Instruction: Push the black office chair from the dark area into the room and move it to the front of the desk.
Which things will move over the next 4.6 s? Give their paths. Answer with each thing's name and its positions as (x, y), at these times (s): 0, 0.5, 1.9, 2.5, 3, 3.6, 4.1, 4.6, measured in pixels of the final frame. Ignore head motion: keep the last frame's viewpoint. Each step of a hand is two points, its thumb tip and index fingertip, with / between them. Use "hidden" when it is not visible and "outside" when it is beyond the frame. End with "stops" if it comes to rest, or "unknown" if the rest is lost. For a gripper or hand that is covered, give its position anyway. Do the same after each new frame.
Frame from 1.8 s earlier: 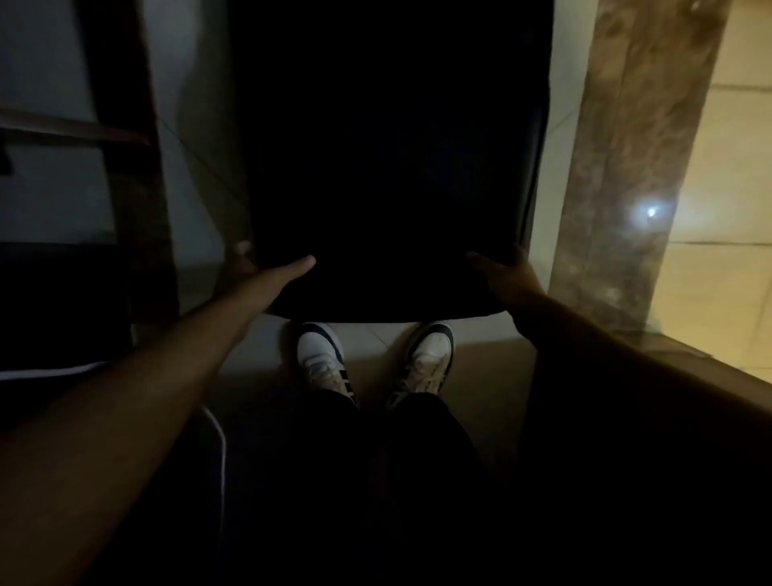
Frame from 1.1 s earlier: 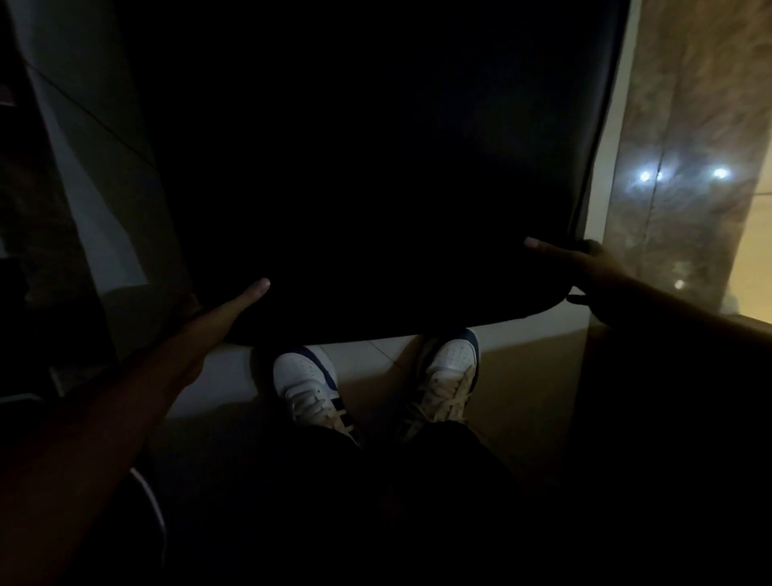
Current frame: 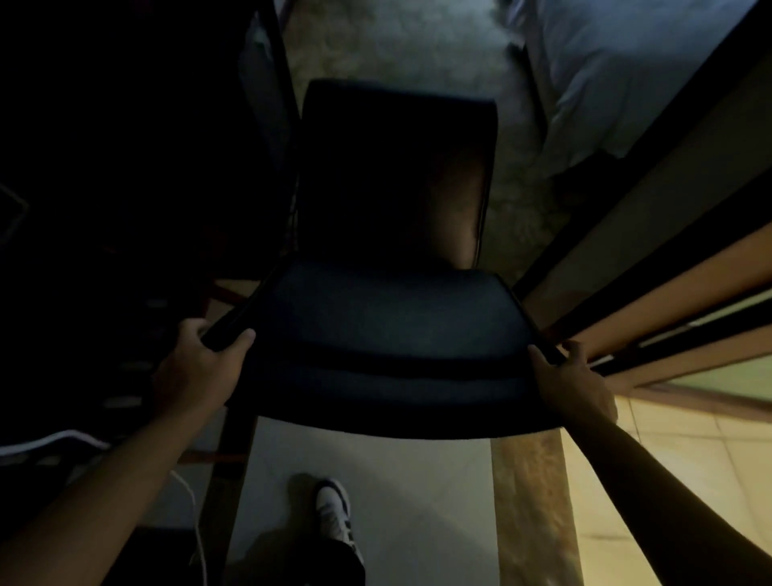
black office chair: (396, 272) (381, 120) outside outside outside outside outside outside
left hand: (251, 327)/(215, 324) (252, 71)/(251, 95) outside outside outside outside outside outside
right hand: (530, 343)/(562, 345) (543, 129)/(544, 150) outside outside outside outside outside outside

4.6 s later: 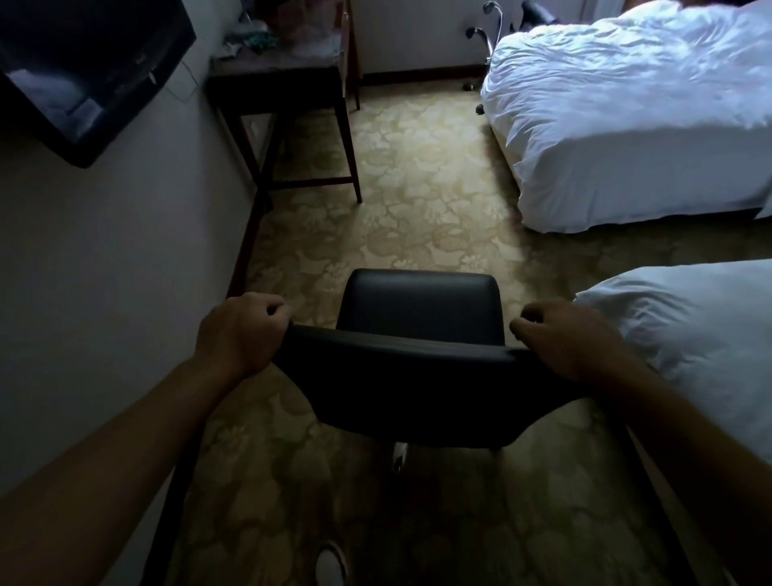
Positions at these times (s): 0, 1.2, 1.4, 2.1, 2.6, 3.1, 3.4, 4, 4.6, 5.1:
black office chair: (416, 362) (416, 108) (422, 86) (429, 39) (467, 17) (473, 3) (468, 1) outside outside outside
left hand: (283, 308)/(289, 328) (340, 77)/(338, 99) (349, 61)/(352, 83) (387, 21)/(386, 40) (428, 7)/(425, 26) outside/(458, 1) outside/(465, 2) outside outside outside
right hand: (507, 318)/(518, 341) (462, 86)/(466, 95) (466, 59)/(472, 68) (496, 3)/(499, 15) outside outside outside outside outside outside

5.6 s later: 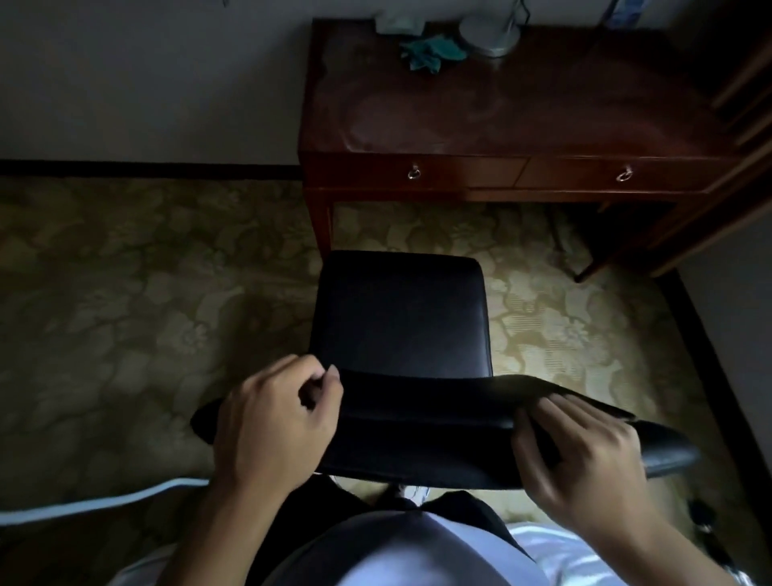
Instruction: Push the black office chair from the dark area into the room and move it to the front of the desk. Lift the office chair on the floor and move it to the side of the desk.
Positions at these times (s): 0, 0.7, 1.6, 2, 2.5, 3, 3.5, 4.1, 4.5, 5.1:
black office chair: (408, 375) (423, 331) (453, 288) (469, 277) (456, 248) (426, 203) (418, 194) (426, 195) (426, 195) hidden
left hand: (330, 367)/(315, 398) (353, 296)/(340, 327) (445, 237)/(439, 266) (485, 219)/(492, 246) (434, 149)/(436, 175) (373, 62)/(369, 87) (371, 50)/(366, 73) (443, 66)/(438, 83) (756, 72)/(736, 87) outside
right hand: (524, 404)/(536, 440) (543, 325)/(547, 355) (606, 233)/(611, 256) (633, 207)/(640, 224) (574, 142)/(586, 161) (490, 70)/(500, 86) (490, 55)/(498, 69) (508, 51)/(518, 62) outside outside

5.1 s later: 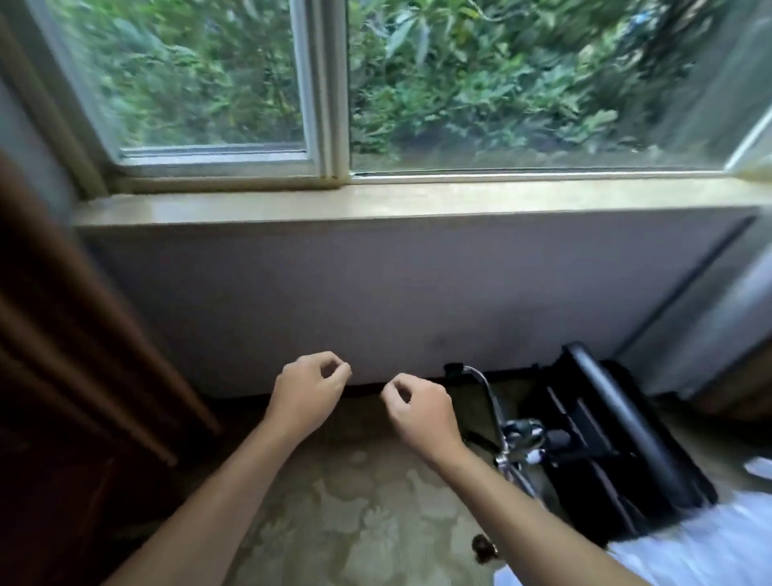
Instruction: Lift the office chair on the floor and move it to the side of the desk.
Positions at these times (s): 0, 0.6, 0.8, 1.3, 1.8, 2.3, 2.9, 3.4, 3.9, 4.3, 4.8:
black office chair with worn seat: (597, 447) (597, 447) (597, 447) (585, 432) (586, 436) (579, 432) (568, 434) (552, 465) (532, 480) (513, 472) (495, 468)
left hand: (346, 367)/(349, 381) (588, 384)/(582, 384) (586, 409)/(569, 396) (536, 439)/(534, 427) (529, 438)/(530, 433) (497, 443)/(504, 439) (442, 470)/(454, 449) (405, 483)/(413, 463) (366, 504)/(377, 482) (440, 422)/(444, 435) (416, 440)/(407, 439)
right hand: (389, 388)/(389, 404) (644, 397)/(638, 392) (650, 418)/(659, 411) (640, 461)/(661, 427) (640, 460)/(654, 436) (617, 447)/(629, 424) (566, 460)/(591, 432) (526, 483)/(554, 453) (470, 494)/(499, 462) (425, 486)/(460, 459) (400, 518)/(412, 481)

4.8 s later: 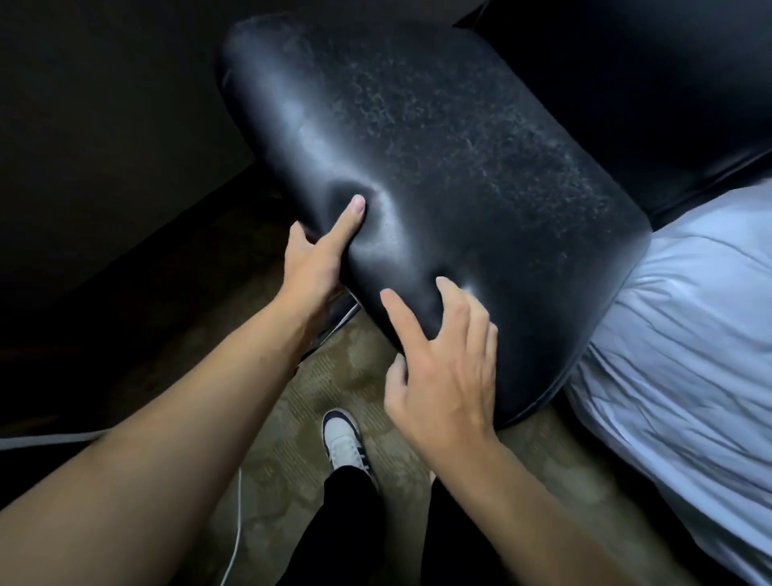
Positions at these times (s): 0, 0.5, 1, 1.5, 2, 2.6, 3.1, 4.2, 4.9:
black office chair with worn seat: (482, 181) (434, 230) (394, 265) (435, 229) (435, 229) outside hidden hidden hidden
left hand: (365, 203)/(345, 213) (264, 286)/(283, 290) (209, 378)/(214, 388) (168, 382)/(183, 388) unknown
right hand: (408, 360)/(399, 286) (333, 449)/(322, 373) (299, 471)/(289, 412) (226, 395)/(230, 334) unknown

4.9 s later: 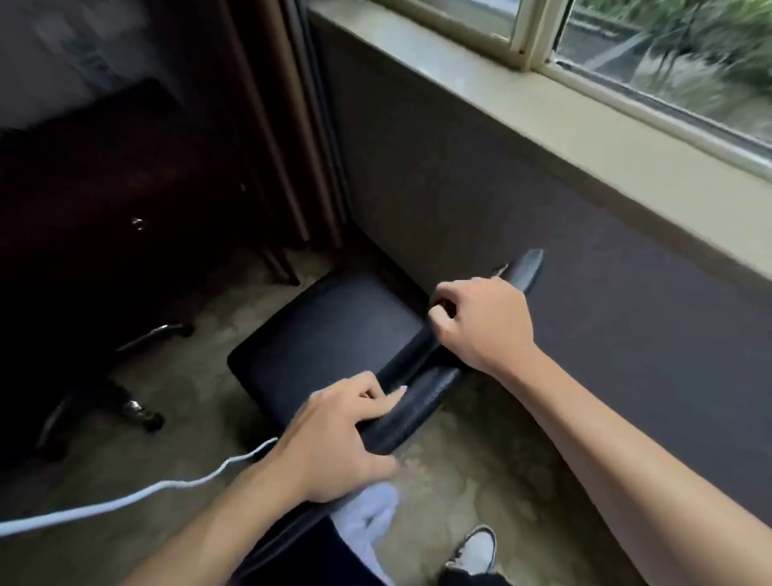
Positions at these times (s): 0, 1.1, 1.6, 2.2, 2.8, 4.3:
black office chair with worn seat: (362, 381) (406, 400) (444, 386) (458, 337) (387, 306) (226, 264)
left hand: (399, 457)/(412, 401) (393, 475)/(403, 404) (464, 445)/(429, 401) (475, 335)/(423, 352) (386, 300)/(339, 323) (235, 244)/(207, 277)
right hand: (438, 303)/(439, 309) (417, 365)/(427, 361) (487, 403)/(458, 355) (469, 306)/(439, 290) (392, 284)/(364, 265) (264, 227)/(259, 212)

